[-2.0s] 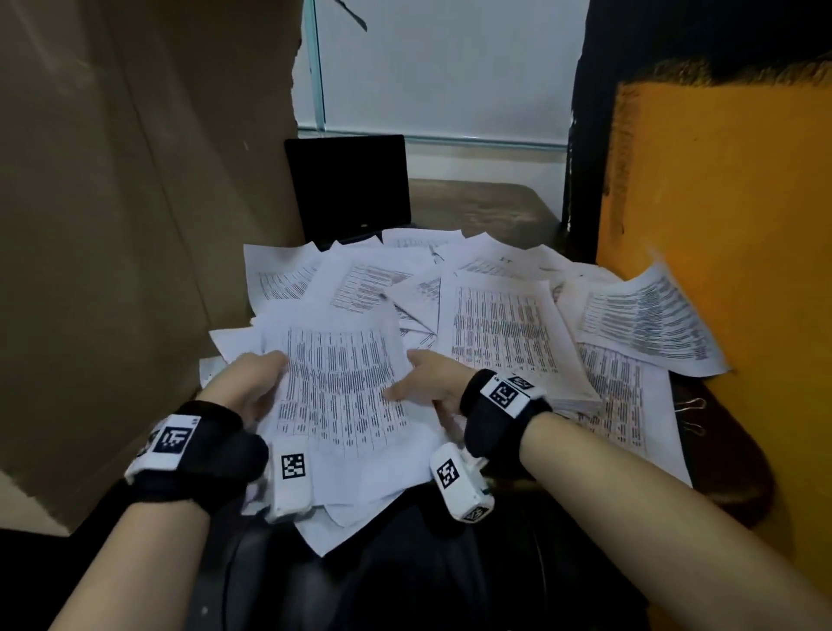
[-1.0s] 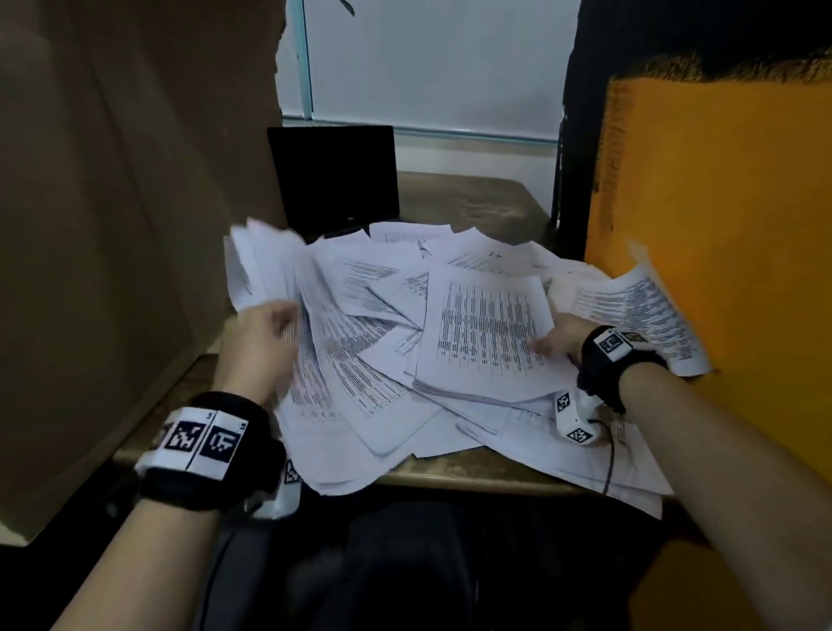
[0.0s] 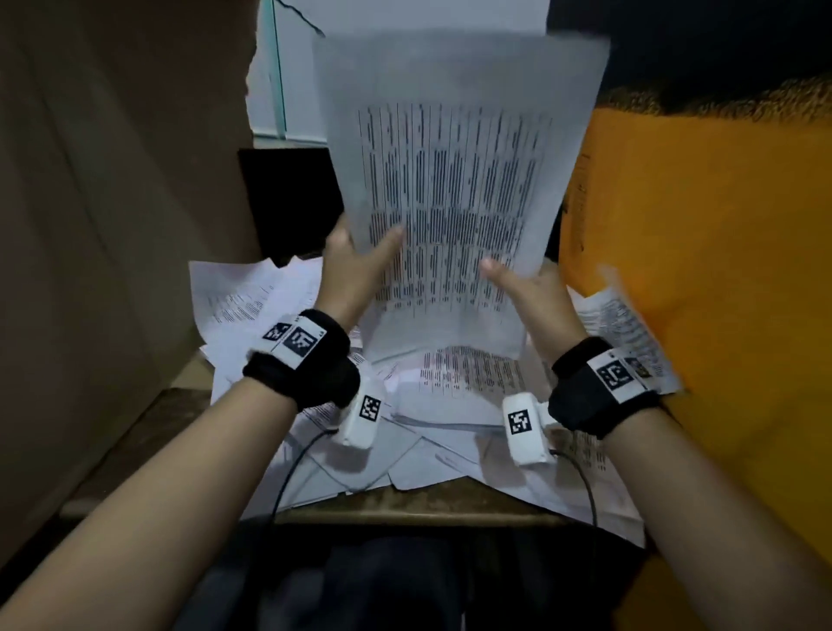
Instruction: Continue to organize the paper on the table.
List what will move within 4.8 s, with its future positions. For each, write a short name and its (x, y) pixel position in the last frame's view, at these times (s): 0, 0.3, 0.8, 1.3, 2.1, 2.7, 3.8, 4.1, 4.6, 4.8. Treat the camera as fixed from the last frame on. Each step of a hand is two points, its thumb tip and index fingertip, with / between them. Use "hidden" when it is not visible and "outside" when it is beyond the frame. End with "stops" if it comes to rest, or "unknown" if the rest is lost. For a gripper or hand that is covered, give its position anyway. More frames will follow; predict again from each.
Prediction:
thick stack of printed papers: (458, 388) (458, 388) (470, 356) (474, 351) (474, 351) (474, 351) (470, 355) stops
bunch of printed sheets: (449, 202) (471, 244) (469, 341) (470, 349) hidden hidden hidden hidden hidden hidden
bunch of printed sheets: hidden hidden (317, 402) (301, 277) (363, 234) (324, 258) (470, 349) hidden hidden hidden
loose bunch of printed sheets: (260, 302) (260, 302) (260, 302) (260, 302) (260, 302) (260, 302) (260, 302) (310, 301) (334, 231) (370, 173)
left hand: (399, 226)/(382, 208) (411, 301)/(400, 289) (280, 365)/(225, 364) (263, 263)/(253, 259) (298, 156)/(282, 149) (265, 282)/(273, 296) (328, 319)/(295, 311) (283, 321)/(227, 317) (289, 270)/(316, 254) (310, 178)/(334, 159)
right hand: (482, 265)/(485, 249) (500, 319)/(495, 316) (514, 369)/(507, 363) (509, 381)/(524, 380) (411, 223)/(409, 217) (350, 358)/(354, 349) (509, 392)/(524, 380) (505, 391)/(524, 381) (505, 389)/(523, 376) (497, 393)/(516, 380)

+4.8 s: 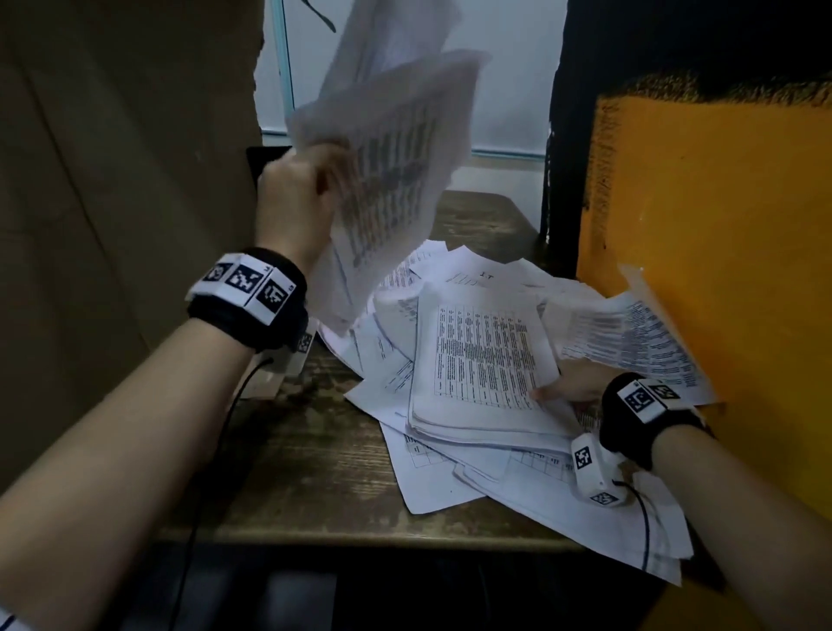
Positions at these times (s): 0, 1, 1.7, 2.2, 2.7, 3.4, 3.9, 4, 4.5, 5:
thick stack of printed papers: (484, 360) (500, 392) (500, 392) (500, 392) (500, 392) (501, 358) (500, 353) (506, 328) (538, 186) (498, 242)
loose bunch of printed sheets: (383, 176) (374, 271) (425, 257) (459, 247) (509, 295) (489, 346) hidden hidden hidden hidden
left hand: (318, 178)/(343, 156) (300, 275)/(303, 254) unknown
right hand: (516, 402)/(535, 386) (466, 301)/(486, 296) (557, 372)/(557, 370) (577, 342)/(579, 369) (571, 325)/(557, 311) (540, 358)/(560, 360) (530, 360)/(546, 368) (542, 328)/(545, 345) (530, 222)/(539, 195) (531, 215)/(526, 208)

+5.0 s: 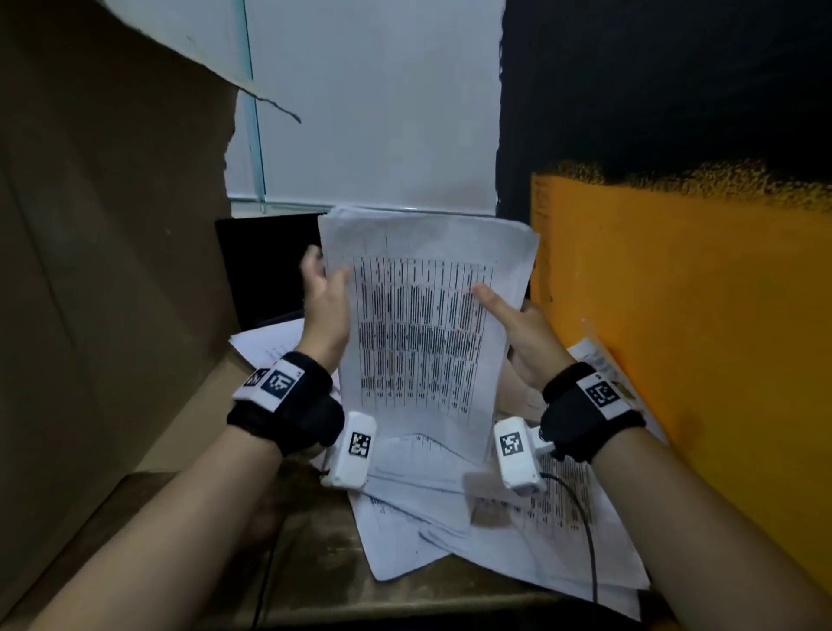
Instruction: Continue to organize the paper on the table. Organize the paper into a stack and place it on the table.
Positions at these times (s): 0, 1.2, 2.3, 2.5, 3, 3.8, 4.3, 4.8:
thick stack of printed papers: (419, 328) (443, 294) (428, 330) (432, 335) (419, 437) (425, 446) (432, 448) (420, 415)
left hand: (342, 261)/(326, 245) (391, 245)/(382, 237) (354, 291)/(369, 318) (357, 327)/(385, 333) (350, 437)/(351, 444) (356, 438)/(375, 441) (388, 418)/(392, 422) (357, 384)/(370, 418)
right hand: (471, 283)/(469, 274) (468, 240)/(471, 240) (485, 307)/(481, 311) (496, 302)/(492, 305) (463, 441)/(456, 423) (465, 426)/(460, 423) (469, 437)/(465, 430) (469, 417)/(474, 399)

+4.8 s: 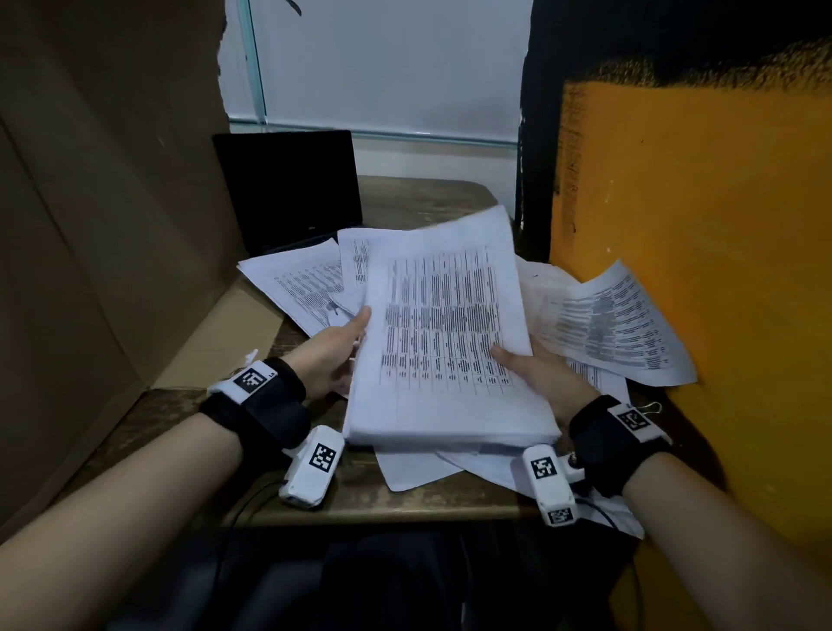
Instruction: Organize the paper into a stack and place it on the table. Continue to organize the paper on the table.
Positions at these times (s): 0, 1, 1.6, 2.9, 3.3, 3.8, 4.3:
thick stack of printed papers: (442, 328) (390, 237) (424, 263) (423, 297) (388, 308) (252, 373) (218, 386)
left hand: (371, 308)/(384, 343) (388, 287)/(386, 288) (312, 282)/(312, 250) (387, 279)/(393, 284) (331, 324)/(344, 306) (235, 215)/(233, 206) (348, 241)/(348, 238)
right hand: (485, 344)/(490, 327) (474, 310)/(464, 304) (516, 284)/(515, 262) (496, 325)/(487, 329) (494, 331)/(479, 330) (293, 389)/(295, 380) (355, 354)/(364, 363)

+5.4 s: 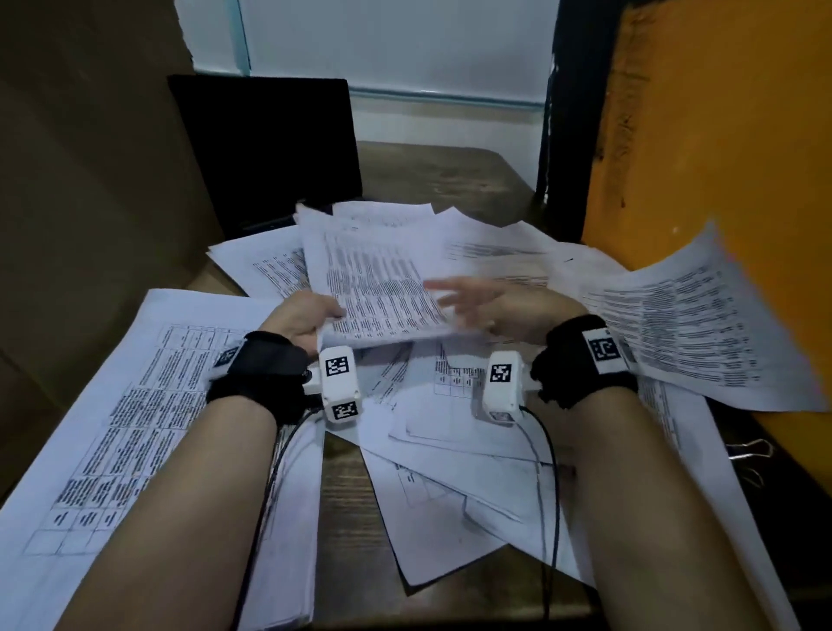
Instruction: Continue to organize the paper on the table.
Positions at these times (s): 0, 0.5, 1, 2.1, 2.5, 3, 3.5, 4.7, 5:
sheaf of printed papers: (377, 284) (282, 225) (421, 311) (430, 293) (435, 302) (413, 321) (425, 310) (387, 262) (418, 302)
curled printed sheet: (689, 328) (689, 328) (689, 328) (689, 328) (552, 185) (424, 312) (427, 307) hidden hidden
printed sheet: hidden (496, 304) (597, 159) (430, 291) hidden hidden hidden hidden hidden
handful of printed sheets: hidden hidden hidden hidden hidden hidden (494, 396) (505, 329) (498, 291)
left hand: (346, 309)/(349, 302) (292, 280)/(329, 268) (383, 292)/(379, 314) (385, 306)/(380, 300) (384, 293)/(372, 319) (366, 306)/(377, 315) (374, 316)/(380, 307) (346, 281)/(353, 293) (367, 300)/(368, 310)
right hand: (452, 333)/(423, 295) (480, 378)/(460, 316) (576, 228)/(590, 211) (542, 334)/(558, 309) (527, 261)/(513, 246) (515, 306)/(486, 312) (548, 297)/(559, 286) (529, 325)/(540, 325) (509, 324)/(499, 308)

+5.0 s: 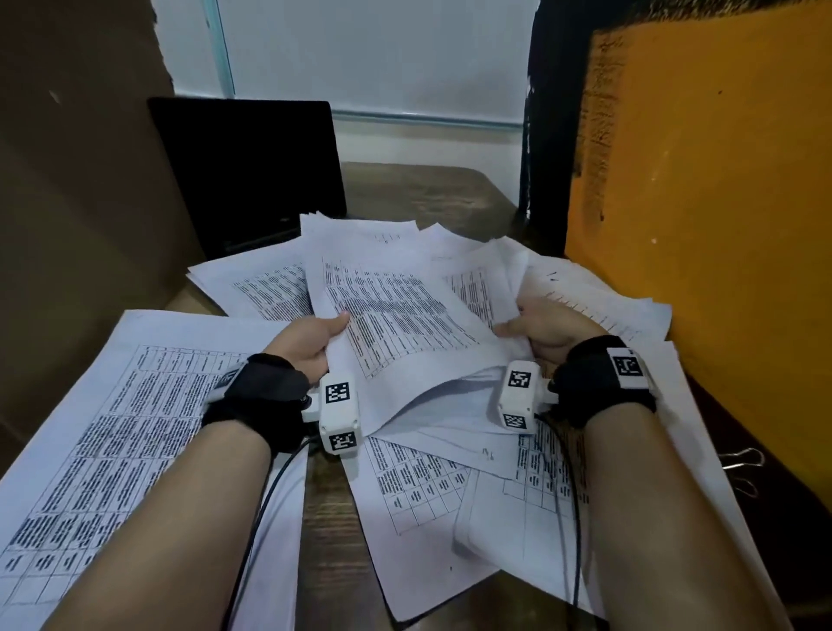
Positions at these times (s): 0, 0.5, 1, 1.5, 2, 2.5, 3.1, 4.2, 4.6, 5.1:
sheaf of printed papers: (403, 319) (351, 235) (410, 329) (422, 322) (412, 322) (424, 260) (417, 324) (392, 299) (396, 271) (420, 348)
handful of printed sheets: (484, 306) (482, 267) (567, 162) (422, 313) hidden hidden hidden hidden hidden hidden
printed sheet marked H.R: hidden hidden hidden hidden hidden (522, 201) (617, 146) (386, 288) (391, 262) (379, 256)
printed sheet: hidden hidden (458, 442) (458, 442) (458, 442) (458, 442) (458, 442) (458, 442) (564, 199) (454, 253)
left hand: (351, 318)/(352, 327) (328, 286)/(335, 298) (356, 322)/(361, 314) (354, 322)/(351, 321) (365, 320)/(361, 312) (356, 293)/(361, 282) (361, 332)/(364, 326) (343, 319)/(338, 331) (352, 305)/(360, 303) (359, 319)/(369, 316)
right hand: (495, 338)/(485, 323) (485, 311)/(485, 301) (593, 212)/(571, 240) (488, 329)/(495, 331) (486, 336)/(479, 346) (517, 258)/(518, 257) (623, 235)/(622, 231) (514, 331)/(527, 350) (568, 268)/(569, 272) (509, 278)/(515, 298)

